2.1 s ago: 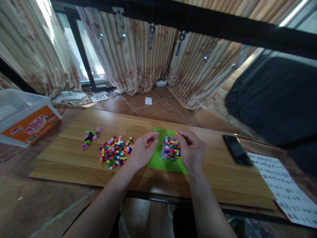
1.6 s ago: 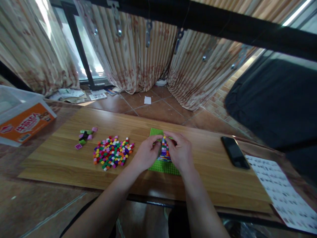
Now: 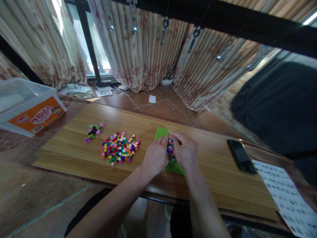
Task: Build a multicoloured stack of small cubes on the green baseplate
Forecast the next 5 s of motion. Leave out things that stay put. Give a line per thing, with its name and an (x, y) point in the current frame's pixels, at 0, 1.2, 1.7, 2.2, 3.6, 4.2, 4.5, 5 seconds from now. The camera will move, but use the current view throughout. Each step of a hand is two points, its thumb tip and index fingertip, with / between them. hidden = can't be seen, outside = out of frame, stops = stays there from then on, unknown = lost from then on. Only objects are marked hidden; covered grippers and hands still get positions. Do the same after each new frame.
small white cube: hidden hidden hidden hidden (168, 141) (187, 135) (181, 135) (174, 136)
left hand: (164, 149)/(171, 137) (134, 135)/(134, 138) (134, 136)/(134, 138) (135, 136)/(134, 139) (167, 139)/(168, 134) (160, 136)/(161, 133) (163, 138)/(165, 134) (165, 145)/(171, 138)
right hand: (173, 136)/(166, 134) (184, 135)/(180, 132) (173, 137)/(169, 135) (172, 137)/(169, 137) (168, 142)/(166, 139) (188, 138)/(186, 137) (183, 136)/(180, 136) (175, 137)/(172, 137)

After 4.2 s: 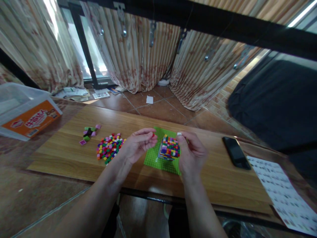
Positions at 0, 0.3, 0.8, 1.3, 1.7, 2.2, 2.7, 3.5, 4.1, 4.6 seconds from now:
small white cube: (179, 134) (175, 134) (168, 135) stops
left hand: (154, 136)/(154, 133) (157, 138)/(159, 134) (160, 145)/(166, 137) (160, 145)/(165, 137) (159, 147)/(165, 137) stops
right hand: (179, 136)/(178, 135) (177, 135)/(174, 135) (169, 136)/(166, 136) (170, 136)/(165, 137) (169, 136)/(165, 137) (168, 136)/(164, 137) (172, 135)/(167, 135) (170, 135)/(165, 137) (166, 136)/(164, 136) (167, 136)/(164, 136)

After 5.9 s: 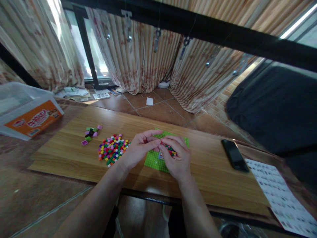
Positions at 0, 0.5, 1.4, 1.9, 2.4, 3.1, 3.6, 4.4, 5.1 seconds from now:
small red cube: (161, 142) (179, 136) (171, 138) stops
left hand: (162, 143)/(164, 134) (156, 138)/(156, 133) (162, 149)/(167, 140) (161, 149)/(167, 140) (162, 149)/(169, 142) (137, 149)/(138, 145) (135, 143)/(136, 145) (161, 142)/(161, 138) (164, 142)/(162, 148)
right hand: (161, 145)/(158, 142) (180, 137)/(179, 136) (173, 140)/(170, 139) (171, 139)/(170, 138) (171, 139)/(169, 139) (179, 136)/(176, 136) (180, 137)/(178, 136) (161, 144)/(159, 139) (163, 145)/(159, 137)

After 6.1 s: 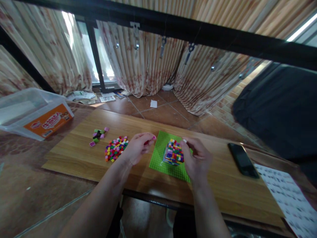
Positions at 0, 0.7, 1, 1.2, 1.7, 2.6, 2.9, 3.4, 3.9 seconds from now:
small white cube: (185, 141) (189, 139) (190, 139) (189, 139) (186, 139) (179, 142) stops
left hand: (155, 136)/(154, 141) (160, 140)/(159, 144) (160, 140)/(159, 144) (161, 141)/(161, 144) stops
right hand: (182, 143)/(181, 140) (190, 141)/(185, 136) (191, 141)/(186, 136) (191, 141)/(187, 134) (187, 141)/(184, 138) (180, 143)/(178, 137) stops

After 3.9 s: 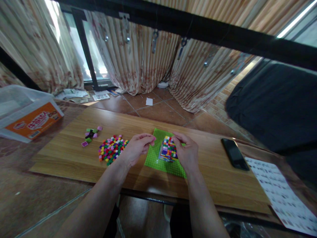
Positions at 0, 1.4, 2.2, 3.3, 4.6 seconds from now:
small pink cube: (154, 139) (165, 142) (177, 139) (182, 136) (174, 139)
left hand: (157, 139)/(156, 142) (163, 141)/(161, 148) (158, 139)/(157, 144) stops
right hand: (174, 138)/(172, 134) (167, 142)/(165, 140) (178, 139)/(175, 137) (184, 136)/(182, 136) (176, 140)/(176, 131)

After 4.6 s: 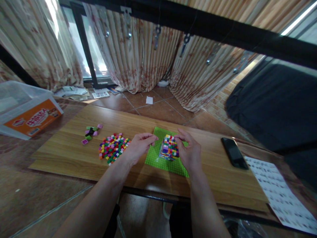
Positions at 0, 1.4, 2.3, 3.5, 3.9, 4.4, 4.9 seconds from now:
small red cube: hidden (155, 142) (180, 137) (176, 139) (175, 139) (173, 137) (170, 138)
left hand: (159, 138)/(158, 143) (149, 127)/(164, 133) (154, 132)/(159, 134) (156, 133)/(158, 135) (157, 134)/(158, 135) (153, 133)/(155, 134) (156, 134)/(156, 135)
right hand: (177, 138)/(177, 130) (155, 144)/(155, 140) (183, 138)/(180, 138) (177, 139)/(175, 139) (177, 139)/(174, 139) (174, 138)/(172, 137) (171, 139)/(168, 139)

